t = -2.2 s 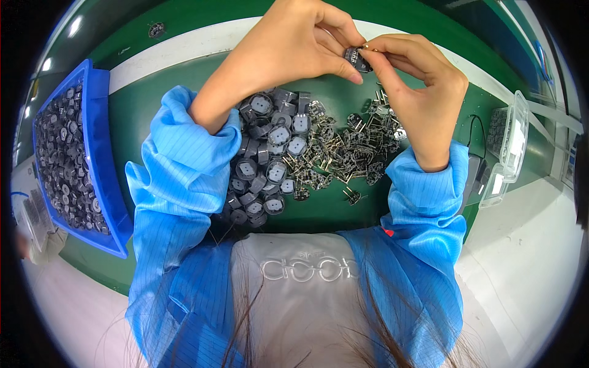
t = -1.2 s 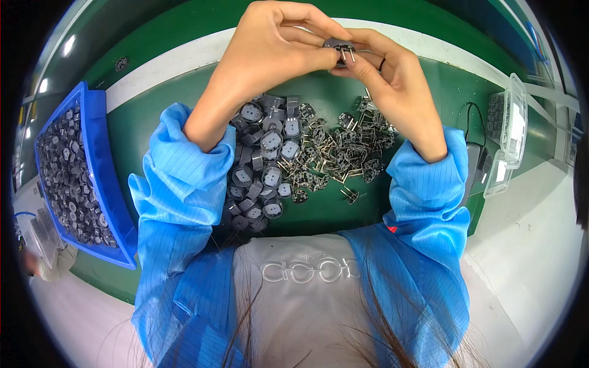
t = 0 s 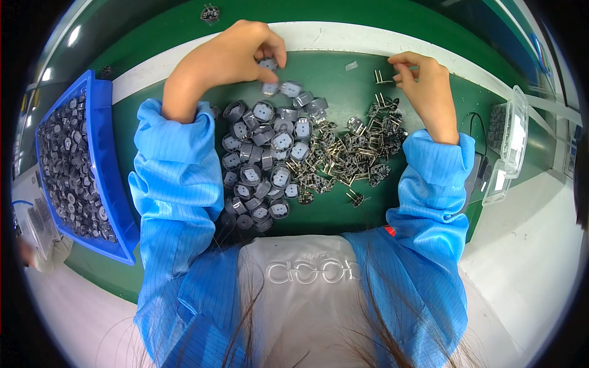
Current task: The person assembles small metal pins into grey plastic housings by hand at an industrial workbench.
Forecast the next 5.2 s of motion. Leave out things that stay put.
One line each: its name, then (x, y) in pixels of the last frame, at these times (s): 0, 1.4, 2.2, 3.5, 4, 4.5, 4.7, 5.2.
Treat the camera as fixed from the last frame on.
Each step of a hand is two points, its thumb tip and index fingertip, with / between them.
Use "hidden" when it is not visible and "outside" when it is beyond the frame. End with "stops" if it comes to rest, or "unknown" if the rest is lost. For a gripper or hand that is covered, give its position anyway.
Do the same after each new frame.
grey plastic housing: (268, 64) (341, 65) (348, 45) (138, 49) stops
metal pin insert: (384, 78) (351, 69) (351, 54) (138, 47) stops
grey plastic housing: (270, 86) (270, 86) (270, 86) (270, 86) (355, 53) (358, 56) (354, 54) (361, 49)
metal pin insert: hidden hidden hidden (381, 101) (374, 55) (371, 59) stops
left hand: (272, 78)/(278, 62) (333, 77)/(341, 57) (337, 48)/(341, 37) (320, 50)/(325, 26) (345, 73)/(356, 43) (353, 83)/(358, 54) (348, 70)/(351, 44) (363, 68)/(352, 15)
right hand: (394, 64)/(392, 57) (359, 67)/(364, 57) (362, 56)/(356, 37) (373, 96)/(383, 89) (375, 50)/(377, 39) (372, 51)/(378, 39) (374, 52)/(376, 41) (358, 59)/(350, 33)

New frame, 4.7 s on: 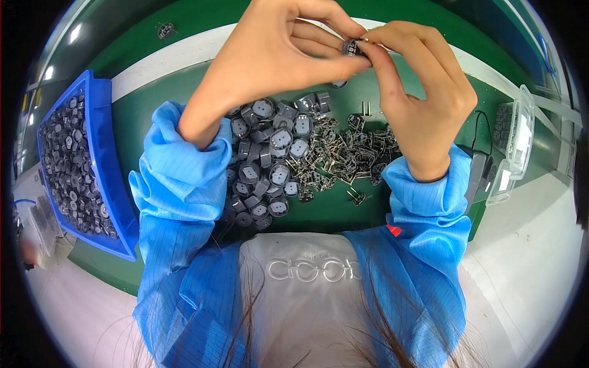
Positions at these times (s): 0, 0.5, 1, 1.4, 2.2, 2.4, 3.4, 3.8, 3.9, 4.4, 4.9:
grey plastic housing: (352, 48) (358, 43) (266, 4) (150, 40) stops
metal pin insert: (362, 50) (365, 54) (270, 4) (151, 38) stops
grey plastic housing: (339, 81) (339, 81) (339, 81) (338, 78) (359, 48) (362, 56) (392, 51) (258, 5) (251, 3) (157, 36) (157, 36)
metal pin insert: hidden hidden (397, 113) (393, 74) (369, 54) (373, 59) (395, 60) (260, 3) (254, 1) (157, 34) (157, 34)
grey plastic housing: hidden hidden hidden hidden (320, 79) (320, 79) (320, 79) (320, 79) (320, 79) (322, 74) (359, 65)
metal pin insert: hidden hidden (367, 112) (367, 112) (367, 112) (367, 112) (367, 112) (366, 111) (366, 109) (373, 82) (366, 67)
left hand: (346, 65)/(349, 39) (361, 63)/(349, 9) (266, 6)/outside (330, 93)/(356, 73) (347, 66)/(353, 37) (351, 72)/(353, 45) (345, 52)/(357, 35) (247, 0)/outside outside (306, 75)/(331, 59) (347, 79)/(350, 54)
right hand: (373, 46)/(374, 34) (357, 54)/(348, 27) (399, 99)/(410, 83) (394, 75)/(381, 62) (376, 52)/(380, 39) (380, 50)/(384, 38) (372, 49)/(364, 28) (369, 106)/(376, 95) (365, 107)/(370, 98) (368, 73)/(370, 65) (367, 57)/(374, 50)

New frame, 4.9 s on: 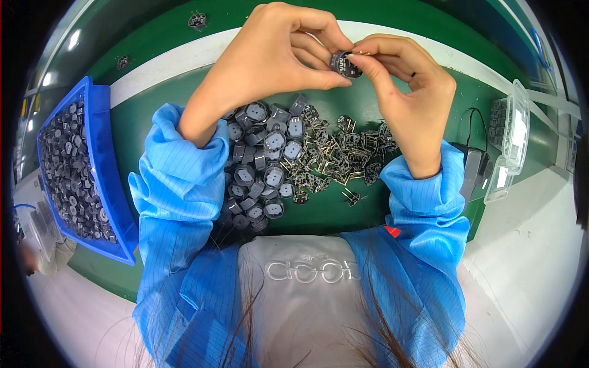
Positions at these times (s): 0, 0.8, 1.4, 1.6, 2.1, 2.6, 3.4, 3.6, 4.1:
grey plastic housing: (341, 63) (345, 66) (348, 45) (345, 48) (235, 14) (211, 19) stops
metal pin insert: (351, 65) (355, 69) (354, 55) (350, 57) (237, 12) (211, 16) stops
grey plastic housing: (298, 105) (298, 105) (298, 105) (298, 105) (298, 105) (293, 93) (347, 51) (355, 36) (350, 59)
metal pin insert: (346, 123) (346, 123) (346, 123) (346, 123) (340, 125) (355, 96) (373, 65) (368, 63) (363, 62)
left hand: (336, 80)/(338, 54) (344, 84)/(345, 59) (336, 54)/(345, 34) (331, 54)/(341, 36) (230, 5)/outside (289, 105)/(292, 91) (331, 71)/(331, 62) (334, 56)/(339, 32) (347, 81)/(343, 49)
right hand: (353, 56)/(360, 49) (362, 62)/(369, 55) (358, 52)/(355, 41) (352, 56)/(352, 47) (344, 130)/(356, 119) (358, 88)/(350, 76) (372, 54)/(371, 38) stops

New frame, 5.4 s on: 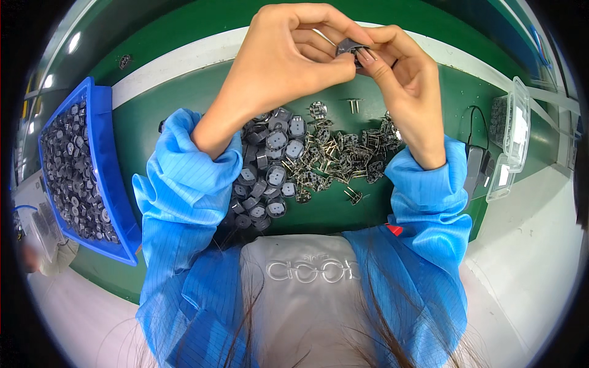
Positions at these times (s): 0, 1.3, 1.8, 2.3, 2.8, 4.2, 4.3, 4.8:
grey plastic housing: (349, 47) (113, 72) stops
metal pin insert: (360, 56) (113, 71) stops
grey plastic housing: hidden (311, 84) (339, 65) (338, 64) (342, 73) (350, 52) (352, 51) (241, 11)
metal pin insert: (353, 104) (361, 73) (348, 66) (350, 68) (355, 77) (358, 62) (360, 62) (244, 10)
metal pin insert: (318, 110) (318, 110) hidden hidden hidden hidden hidden (334, 86)
left hand: (339, 62)/(351, 40) (312, 92)/(316, 72) (336, 83)/(342, 57) (331, 84)/(336, 52) (336, 92)/(340, 61) (338, 69)/(348, 43) (338, 67)/(349, 38) (231, 5)/outside
right hand: (358, 52)/(347, 34) (359, 64)/(360, 54) (351, 58)/(357, 48) (358, 58)/(365, 49) (364, 67)/(370, 57) (358, 57)/(355, 43) (359, 55)/(356, 40) (334, 81)/(332, 66)

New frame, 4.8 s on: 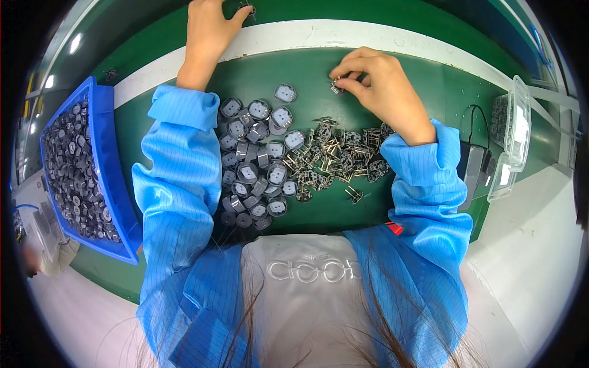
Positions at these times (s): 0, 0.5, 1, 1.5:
grey plastic housing: (247, 11) (225, 19) stops
metal pin insert: (250, 10) (225, 16) stops
grey plastic housing: (285, 93) (310, 82) (337, 56) (346, 60)
metal pin insert: (337, 86) (355, 72) (341, 66) (356, 75)
left hand: (237, 5)/outside (297, 97)/(317, 80) (331, 77)/(337, 50) (333, 82)/(336, 53)
right hand: (337, 81)/(335, 66) (356, 65)/(351, 62) (355, 59)/(355, 49) (356, 64)/(357, 48)

